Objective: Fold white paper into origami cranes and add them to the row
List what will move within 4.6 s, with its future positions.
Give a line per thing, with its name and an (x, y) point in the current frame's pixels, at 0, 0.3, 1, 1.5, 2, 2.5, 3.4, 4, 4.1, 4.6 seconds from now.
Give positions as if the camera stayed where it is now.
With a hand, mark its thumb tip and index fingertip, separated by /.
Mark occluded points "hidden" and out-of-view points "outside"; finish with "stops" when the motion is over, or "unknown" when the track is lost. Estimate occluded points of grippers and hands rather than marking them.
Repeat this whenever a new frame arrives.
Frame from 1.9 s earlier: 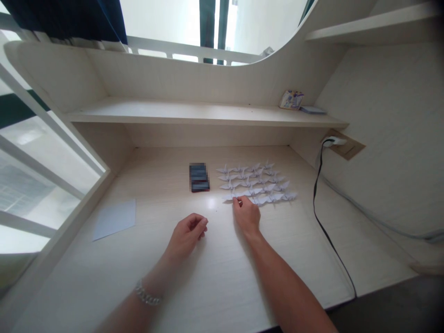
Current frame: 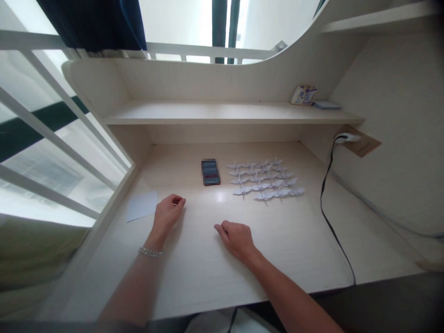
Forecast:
white paper sheet: (142, 205) (140, 205) (147, 206) (215, 219) (218, 227) (216, 225) (213, 222) stops
left hand: (184, 200)/(183, 203) (142, 206)/(127, 209) (152, 210)/(140, 204) (201, 221)/(198, 223) (210, 244)/(217, 239) (208, 238)/(211, 233) (204, 227)/(197, 223) stops
right hand: (217, 227)/(224, 235) (220, 225)/(224, 232) (220, 227)/(221, 234) (224, 216)/(224, 220) (234, 219)/(232, 214) (229, 230)/(225, 230) (224, 219)/(229, 221) stops

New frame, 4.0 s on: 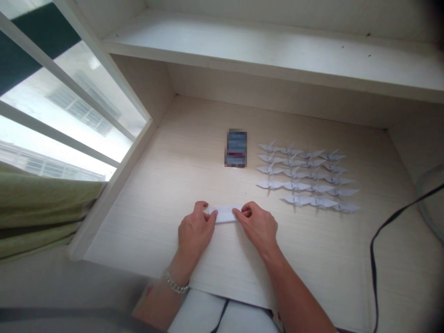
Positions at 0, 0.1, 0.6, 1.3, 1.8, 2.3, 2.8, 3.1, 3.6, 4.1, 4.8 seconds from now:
left hand: (214, 212)/(207, 206) (214, 212)/(207, 206) (214, 213)/(207, 208) (214, 212)/(208, 208) (214, 212)/(208, 208) (214, 212)/(208, 208) (214, 212)/(208, 208) (215, 212)/(211, 211) (218, 214)/(223, 211) (222, 216)/(223, 211) (218, 238)/(224, 222)
right hand: (238, 210)/(243, 214) (238, 210)/(243, 214) (238, 209)/(243, 214) (238, 209)/(243, 214) (239, 209)/(243, 214) (239, 210)/(244, 214) (238, 210)/(243, 214) (238, 210)/(243, 214) (238, 211)/(233, 210) (227, 234)/(223, 219) (225, 238)/(223, 221)

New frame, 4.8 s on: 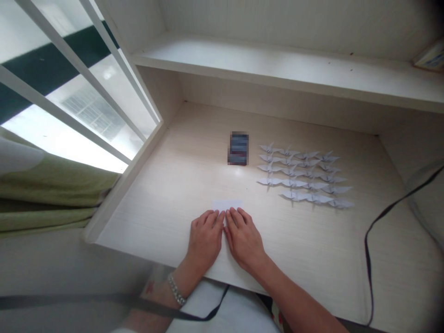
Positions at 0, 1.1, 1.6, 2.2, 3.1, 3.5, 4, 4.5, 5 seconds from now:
white paper sheet: (227, 207) (229, 209) (236, 213) (241, 209) (240, 212) (241, 212) (244, 200) (241, 203) (241, 206)
left hand: (220, 227)/(226, 213) (224, 214)/(223, 204) (237, 225)/(232, 218) (242, 195)/(240, 198) (241, 201)/(239, 202) (241, 197)/(240, 202) (241, 202)/(239, 201) (236, 193)/(236, 196) (237, 194)/(237, 198)
right hand: (227, 227)/(226, 212) (232, 230)/(227, 218) (245, 206)/(245, 200) (247, 191)/(245, 188) (244, 195)/(243, 190) (245, 193)/(243, 190) (256, 188)/(257, 186) (244, 196)/(242, 199) (243, 197)/(240, 200)

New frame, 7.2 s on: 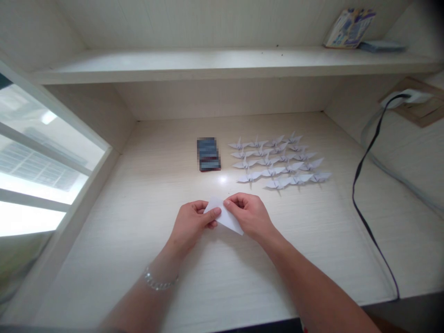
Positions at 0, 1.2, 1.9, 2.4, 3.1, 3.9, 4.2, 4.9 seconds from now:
white paper sheet: (225, 216) (225, 207) (226, 199) (231, 194) (218, 200) (215, 205) stops
left hand: (221, 210)/(218, 211) (223, 207)/(219, 222) (229, 211)/(226, 229) (232, 214)/(226, 231) (216, 200)/(217, 203) (212, 201)/(214, 203) (214, 203)/(214, 202) (198, 192)/(198, 195)
right hand: (226, 202)/(224, 207) (231, 195)/(227, 199) (236, 189)/(232, 193) (241, 187)/(236, 188) (227, 195)/(225, 198) (232, 193)/(230, 198) (229, 198)/(228, 198) (229, 198)/(228, 200)

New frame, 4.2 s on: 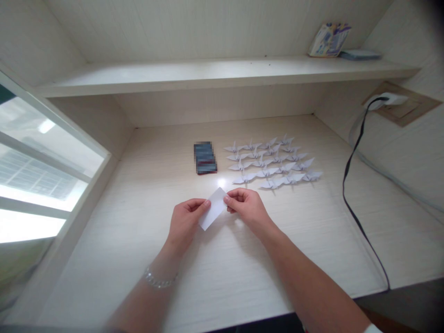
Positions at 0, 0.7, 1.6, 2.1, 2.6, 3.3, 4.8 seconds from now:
white paper sheet: (214, 208) (215, 208) (218, 224) (203, 210) (218, 224) (223, 219) (202, 216)
left hand: (211, 205)/(211, 204) (196, 194)/(196, 198) (215, 209)/(214, 212) (197, 199)/(197, 200) (213, 215)/(216, 219) (217, 214)/(217, 216) (205, 203)/(204, 203)
right hand: (225, 198)/(225, 199) (225, 199)/(225, 201) (221, 213)/(219, 216) (232, 201)/(231, 204) (225, 206)/(225, 212) (230, 200)/(229, 203) (229, 192)/(228, 203)

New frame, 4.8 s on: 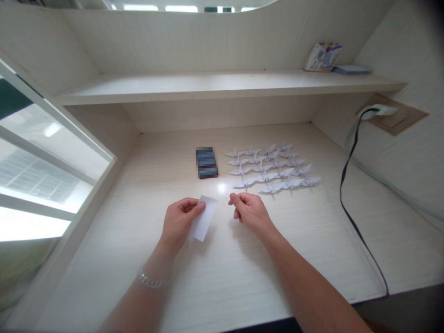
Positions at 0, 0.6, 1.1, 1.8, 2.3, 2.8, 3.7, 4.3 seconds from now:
white paper sheet: (204, 218) (209, 219) (209, 219) (208, 224) (208, 225) (207, 230) stops
left hand: (207, 205)/(205, 206) (209, 206)/(208, 207) (210, 208)/(209, 207) (213, 212)/(212, 209) (214, 212)/(213, 210) (213, 215)/(213, 213) (217, 218)/(219, 219) (213, 218)/(218, 215)
right hand: (230, 195)/(229, 206) (216, 210)/(219, 219) (228, 198)/(227, 204) (223, 207)/(220, 207) (222, 209)/(219, 209) (223, 215)/(219, 210) (220, 214)/(217, 217) (221, 216)/(217, 215)

